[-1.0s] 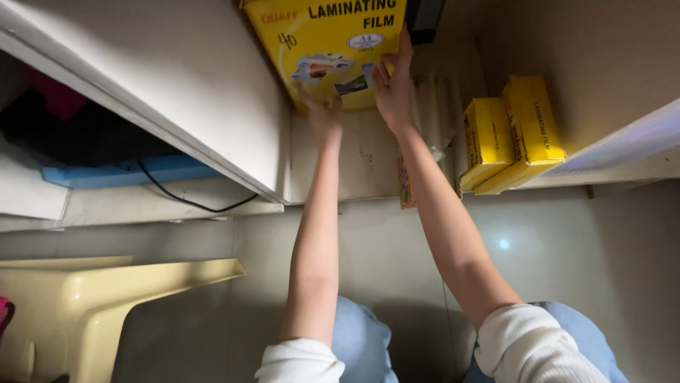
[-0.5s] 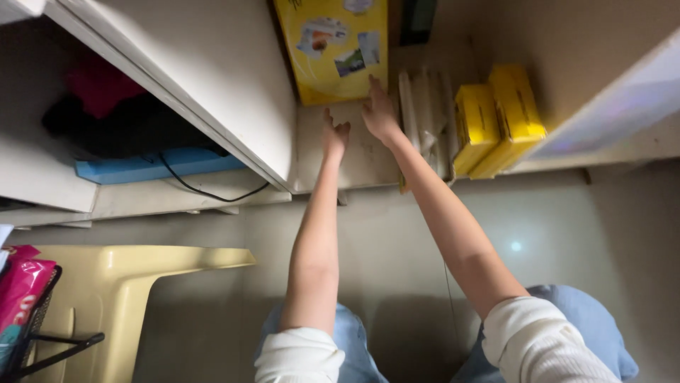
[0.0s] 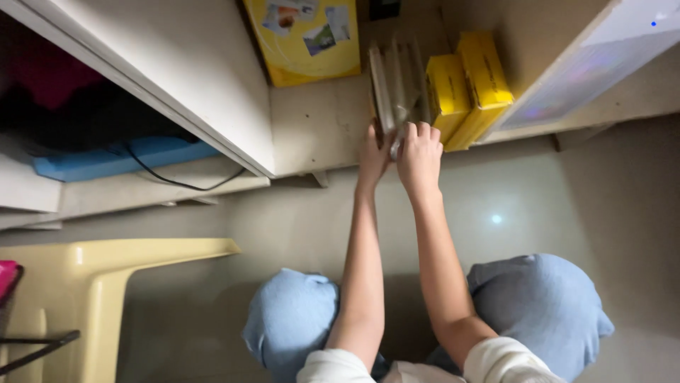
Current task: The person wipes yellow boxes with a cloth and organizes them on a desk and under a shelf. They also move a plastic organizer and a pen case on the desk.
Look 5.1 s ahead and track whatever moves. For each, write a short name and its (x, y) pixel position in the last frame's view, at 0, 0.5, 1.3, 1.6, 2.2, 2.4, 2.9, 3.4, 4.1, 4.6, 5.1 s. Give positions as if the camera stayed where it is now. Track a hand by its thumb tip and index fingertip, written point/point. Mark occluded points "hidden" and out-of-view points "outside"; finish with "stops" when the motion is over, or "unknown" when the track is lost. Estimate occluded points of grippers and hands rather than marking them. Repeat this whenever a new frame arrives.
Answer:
open cardboard box of clear plastic rolls: (399, 90) (382, 109) (283, 112) (279, 95) (317, 97) (355, 80) (363, 68) (371, 51) (356, 53) (345, 74) (291, 88)
left hand: (391, 130)/(377, 117) (362, 160)/(354, 131) (275, 155)/(264, 131) (275, 140)/(265, 118) (302, 138)/(305, 126) (338, 126)/(335, 111) (352, 107)/(351, 102) (360, 95)/(358, 85) (345, 98)/(345, 92) (328, 113)/(328, 113) (291, 131)/(291, 128)
right hand: (400, 142)/(402, 123) (400, 153)/(404, 149) (315, 149)/(310, 131) (317, 127)/(313, 106) (341, 134)/(340, 122) (371, 122)/(369, 109) (380, 110)/(388, 92) (390, 97)/(394, 80) (372, 98)/(373, 88) (356, 113)/(360, 106) (317, 125)/(322, 107)

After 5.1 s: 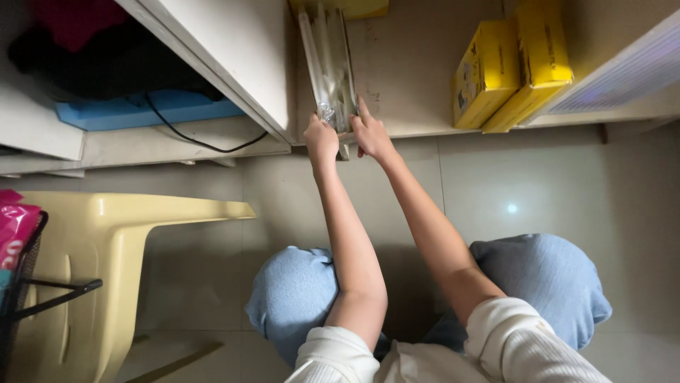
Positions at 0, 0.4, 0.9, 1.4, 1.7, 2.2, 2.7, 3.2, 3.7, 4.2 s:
open cardboard box of clear plastic rolls: (329, 72) (389, 66) (440, 63) stops
medium yellow laminating film box: (540, 62) (540, 62) (540, 62) (545, 57) (554, 69) (638, 122) (444, 120) (311, 98) (288, 104) (281, 99)
left hand: (324, 120)/(323, 117) (376, 115)/(374, 114) (436, 98)/(422, 82) (509, 101)/(517, 80) (508, 109)/(518, 81) (519, 94)/(528, 74) (412, 119)/(399, 83) (316, 127)/(281, 126) (307, 139)/(274, 145) (304, 148)/(291, 155)
right hand: (354, 118)/(362, 96) (412, 110)/(409, 103) (482, 98)/(484, 98) (526, 89)/(567, 72) (540, 101)/(576, 90) (669, 138)/outside (513, 127)/(545, 90) (328, 156)/(334, 107) (307, 146)/(304, 116) (303, 150)/(296, 116)

